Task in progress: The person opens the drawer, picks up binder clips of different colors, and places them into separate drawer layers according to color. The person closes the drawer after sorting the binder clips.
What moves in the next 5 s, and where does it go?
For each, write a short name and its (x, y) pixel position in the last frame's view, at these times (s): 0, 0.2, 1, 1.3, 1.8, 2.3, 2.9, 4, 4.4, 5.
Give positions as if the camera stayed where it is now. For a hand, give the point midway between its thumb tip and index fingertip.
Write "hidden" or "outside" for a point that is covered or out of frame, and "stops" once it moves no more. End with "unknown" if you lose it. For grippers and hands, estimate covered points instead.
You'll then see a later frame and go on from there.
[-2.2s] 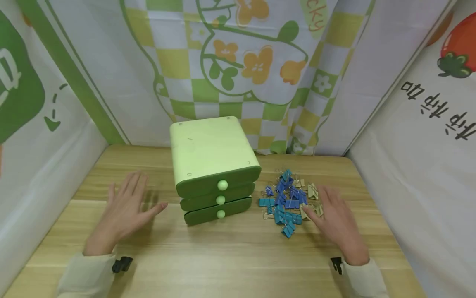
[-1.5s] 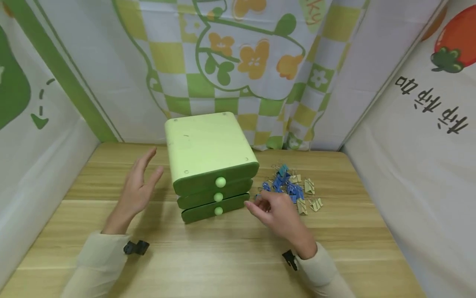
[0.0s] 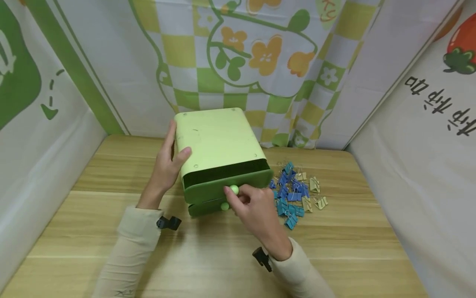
light green drawer cabinet: (219, 153) (220, 153) (219, 152) (219, 152) (213, 148) stops
dark green drawer with round knob: (227, 180) (228, 185) (230, 193) (231, 192) (236, 182) stops
teal binder clip: (297, 211) (297, 211) (297, 211) (297, 211) (297, 211) (297, 211) (297, 209) (294, 203) (298, 190) (294, 160)
right hand: (223, 198) (225, 204) (231, 220) (235, 218) (243, 205) (275, 192) (292, 213) (294, 201) (298, 190) (295, 159)

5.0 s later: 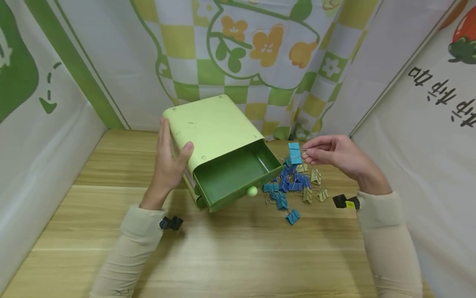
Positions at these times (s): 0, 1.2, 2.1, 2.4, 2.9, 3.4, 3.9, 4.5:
teal binder clip: (295, 153) (216, 186) (213, 191) stops
teal binder clip: (294, 217) (294, 217) (294, 217) (294, 217) (294, 217) (294, 217) (288, 220) (284, 220)
left hand: (174, 130) (184, 136) (188, 142) stops
right hand: (297, 152) (216, 178) (231, 167) (260, 164) (282, 191) (285, 203) (282, 213) (281, 210)

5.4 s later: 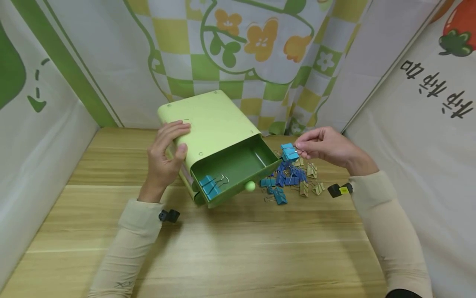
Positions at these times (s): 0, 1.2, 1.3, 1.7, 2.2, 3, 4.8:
teal binder clip: (289, 152) (222, 179) (220, 181) stops
teal binder clip: (280, 197) (280, 197) (280, 197) (280, 197) (280, 197) (280, 198) (278, 181)
right hand: (288, 149) (220, 172) (219, 174) (219, 175) (239, 157) (265, 197) (278, 171)

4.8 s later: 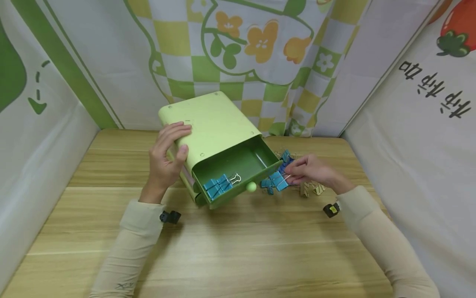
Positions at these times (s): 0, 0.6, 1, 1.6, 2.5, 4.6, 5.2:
teal binder clip: (279, 181) (291, 143) (274, 146) (244, 168) (232, 178) stops
teal binder clip: (266, 184) (266, 184) (266, 184) (266, 184) (266, 184) (266, 184) (263, 197)
right hand: (279, 172) (292, 135) (276, 136) (242, 157) (232, 168) unknown

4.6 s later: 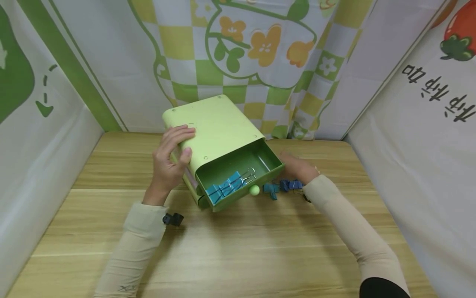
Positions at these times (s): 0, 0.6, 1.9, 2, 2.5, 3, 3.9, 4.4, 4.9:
teal binder clip: (271, 189) (266, 200) (282, 145) (278, 147) (260, 159) (249, 170) (245, 175) stops

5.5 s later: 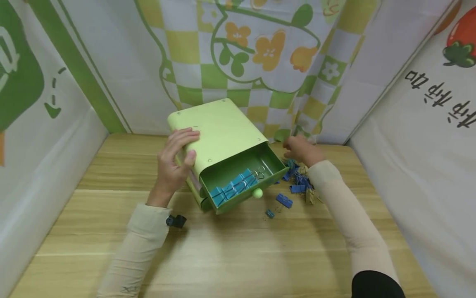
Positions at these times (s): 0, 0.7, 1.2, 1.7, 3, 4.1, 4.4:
teal binder clip: (292, 163) (290, 158) (289, 155) (289, 147) (274, 155) (255, 171) (255, 172)
right hand: (277, 153) (278, 163) (283, 150) (287, 141) (272, 148) (253, 165) (254, 164)

